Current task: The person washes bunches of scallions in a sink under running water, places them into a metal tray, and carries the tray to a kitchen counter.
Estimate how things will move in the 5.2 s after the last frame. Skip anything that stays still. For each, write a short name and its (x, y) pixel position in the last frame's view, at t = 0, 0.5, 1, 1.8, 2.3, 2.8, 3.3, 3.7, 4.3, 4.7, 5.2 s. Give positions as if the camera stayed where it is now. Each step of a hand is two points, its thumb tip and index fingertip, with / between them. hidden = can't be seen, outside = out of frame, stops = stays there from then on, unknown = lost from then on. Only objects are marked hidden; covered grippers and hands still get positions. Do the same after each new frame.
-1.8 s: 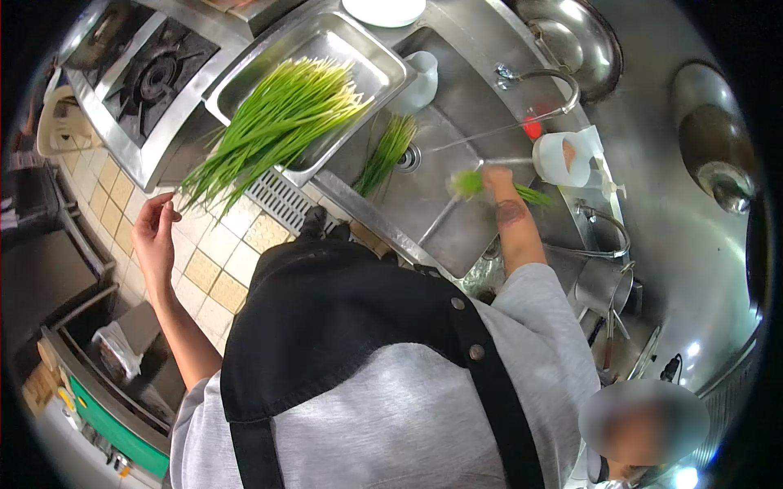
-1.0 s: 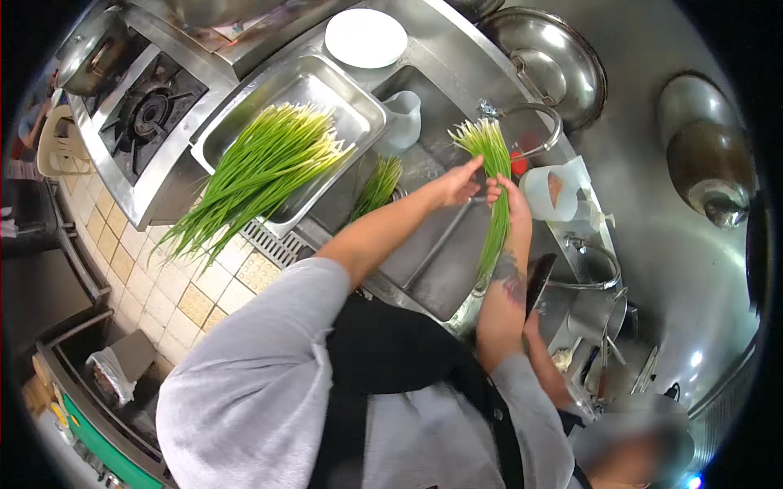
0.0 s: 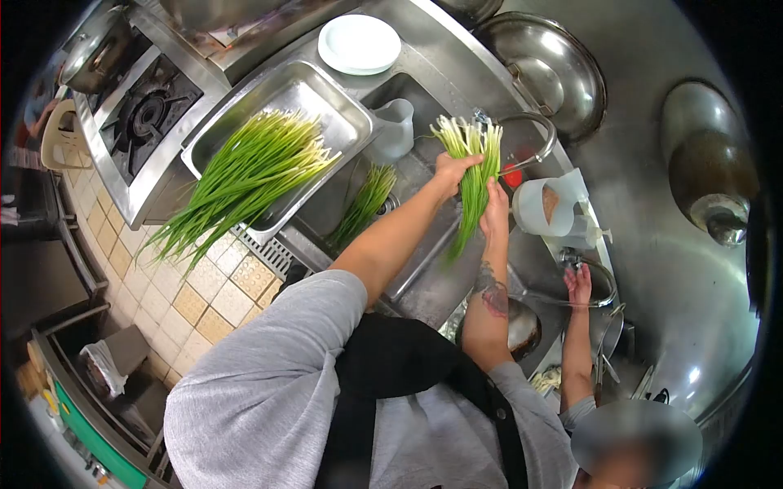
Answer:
bunch of green scallions: (473, 178) (473, 181) (472, 190) (483, 189) (485, 200) (482, 201) (482, 209) (474, 197) (471, 187) (483, 188) (484, 181)
left hand: (481, 157)/(476, 153) (473, 167)/(478, 164) (474, 176)/(479, 173) (490, 188)/(487, 180) (487, 185)/(481, 182) (484, 187)/(484, 182) (489, 189)/(486, 194) (487, 183)/(478, 175) (480, 185)/(487, 172) (489, 185)/(490, 172) (493, 187)/(498, 168)
right hand: (492, 178)/(483, 172) (492, 177)/(483, 171) (495, 182)/(488, 176) (492, 184)/(492, 174) (499, 190)/(495, 184) (502, 196)/(492, 186) (503, 203)/(495, 196) (494, 183)/(488, 179) (501, 195)/(496, 179) (500, 180)/(494, 169) (499, 163)/(489, 157)

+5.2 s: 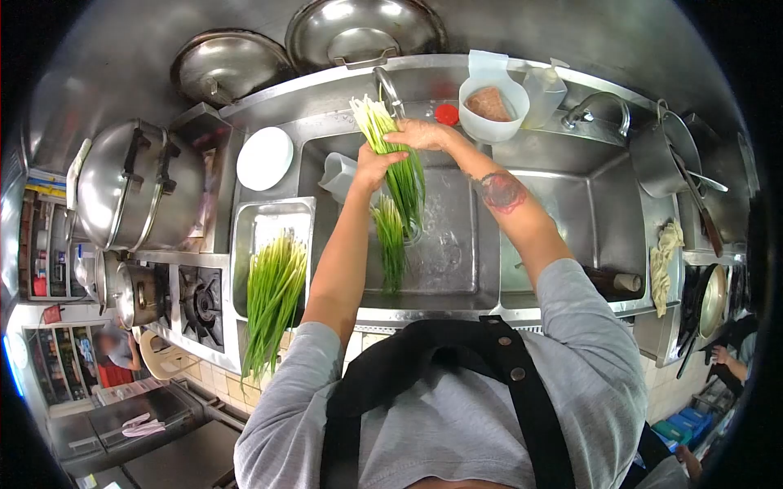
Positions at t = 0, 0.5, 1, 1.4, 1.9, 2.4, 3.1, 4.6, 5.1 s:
bunch of green scallions: (396, 159) (395, 153) (396, 156) (395, 143) (389, 142) (388, 144) (390, 149) (411, 198) (394, 195)
left hand: (406, 156)/(397, 138) (407, 153)/(399, 138) (408, 153)/(403, 139) (407, 143)/(402, 129) (398, 135)/(390, 123) (399, 137)/(388, 124) (401, 147)/(394, 132) (423, 195)/(421, 181) (399, 184)/(402, 176)
right hand: (383, 139)/(384, 139) (396, 143)/(391, 141) (404, 149)/(402, 146) (403, 139)/(407, 134) (407, 148)/(406, 131) (406, 141)/(402, 133) (404, 139)/(401, 130) (393, 108)/(385, 120) (404, 128)/(400, 136)

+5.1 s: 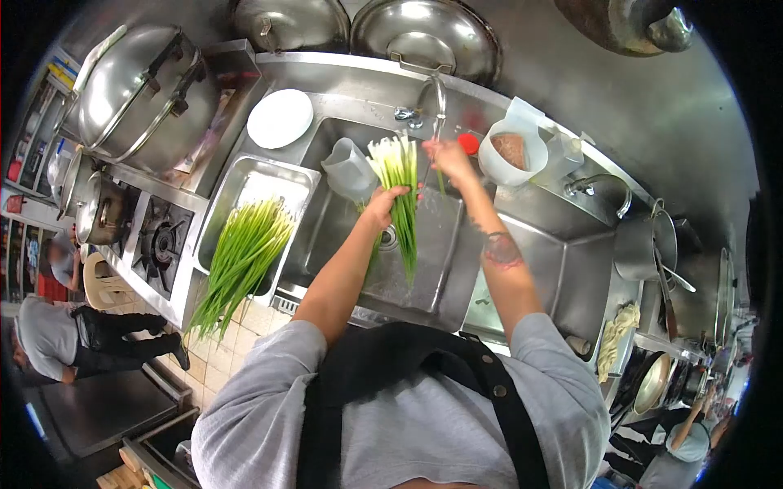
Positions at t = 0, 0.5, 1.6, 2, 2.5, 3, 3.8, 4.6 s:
bunch of green scallions: (401, 198) (426, 189) (434, 176) (440, 178) (435, 170) (429, 171) (387, 229) (379, 125)
left hand: (410, 190)/(414, 183) (426, 173)/(427, 172) (439, 168)/(436, 160) (438, 163)/(441, 164) (452, 170)/(442, 149) (444, 183)/(438, 169) (395, 216)/(393, 212) (374, 108)/(371, 108)
right hand: (433, 141)/(425, 147) (432, 156)/(427, 148) (435, 149)/(432, 138) (432, 148)/(431, 139) (430, 140)/(427, 135) (418, 142)/(413, 134) (439, 119)/(434, 125) (411, 189)/(414, 190)

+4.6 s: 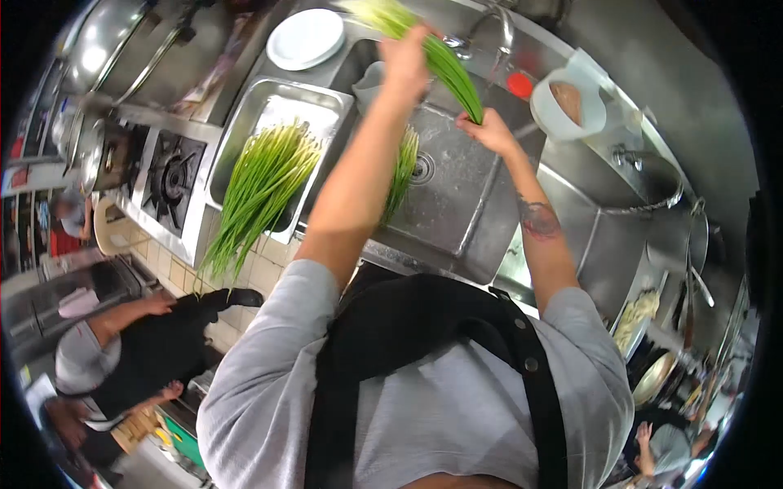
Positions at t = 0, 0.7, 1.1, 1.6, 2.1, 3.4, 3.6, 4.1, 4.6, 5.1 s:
bunch of green scallions: (428, 49) (236, 99) (270, 146) hidden hidden hidden hidden hidden hidden hidden
bunch of green scallions: (403, 171) (398, 167) (407, 171) (462, 151) (494, 112) (473, 137) (505, 165) (501, 164) (497, 161) (479, 122)
left hand: (427, 29)/(423, 28) (254, 95)/(248, 83) (283, 146)/(264, 127) (372, 128)/(355, 104) (476, 85)/(489, 88) (358, 138)/(374, 142) (343, 147)/(359, 147) (349, 151)/(364, 149) (385, 147)/(401, 152) (465, 88)/(476, 91)
right hand: (458, 125)/(461, 126) (377, 163)/(417, 155) (405, 166)/(425, 156) (451, 136)/(453, 137) (496, 116)/(497, 87) (477, 149)/(468, 140) (498, 161)/(496, 154) (486, 161)/(487, 157) (491, 157)/(491, 151) (480, 144)/(486, 132)

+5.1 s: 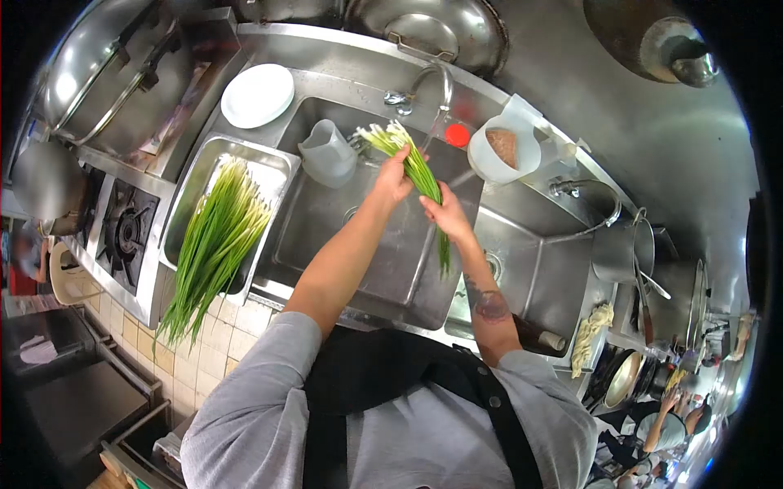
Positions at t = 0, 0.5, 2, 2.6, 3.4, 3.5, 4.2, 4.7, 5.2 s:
bunch of green scallions: (420, 177) (419, 170) (442, 203) (445, 194) (419, 176) (416, 174) (404, 170) (406, 174) (416, 161)
left hand: (406, 145)/(417, 146) (420, 143)/(419, 137) (427, 127)/(436, 134) (353, 235)/(345, 224) (416, 151)/(418, 144) (423, 154)/(422, 148) (413, 152)/(411, 143) (419, 157)/(419, 150) (434, 139)/(428, 133)
right hand: (421, 198)/(426, 186) (424, 172)/(417, 169) (433, 220)/(433, 220) (435, 208)/(439, 206) (427, 173)/(420, 177) (424, 173)/(419, 176) (425, 131)/(414, 137) (415, 128)/(409, 136) (425, 151)/(419, 153)

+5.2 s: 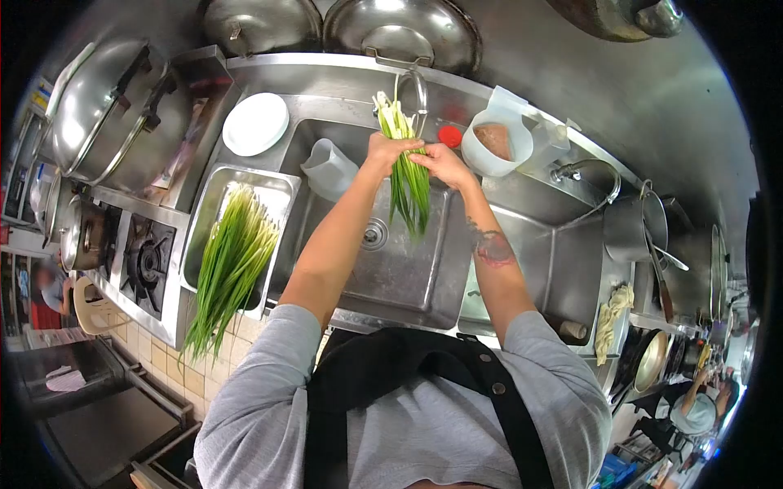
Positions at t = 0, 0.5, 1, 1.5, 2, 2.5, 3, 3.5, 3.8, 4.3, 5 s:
bunch of green scallions: (406, 166) (421, 184) (431, 192) (431, 185) (426, 186) (428, 189) (432, 183) (431, 185) (433, 186) (430, 178) (467, 182)
left hand: (420, 143)/(414, 138) (409, 147)/(413, 149) (412, 153)/(418, 155) (415, 142)/(415, 145) (416, 140)/(414, 140) (413, 154)/(410, 146) (417, 149)/(417, 143) (407, 139)/(406, 139) (375, 124)/(377, 122) (397, 210)/(377, 208) (418, 154)/(423, 151)
right hand: (413, 156)/(409, 158) (422, 174)/(418, 170) (422, 193)/(421, 187) (431, 179)/(422, 176) (421, 185)/(416, 176) (421, 190)/(419, 186) (426, 186)/(422, 173) (423, 189)/(418, 176) (426, 193)/(420, 181) (419, 179)/(412, 170) (458, 179)/(458, 167)

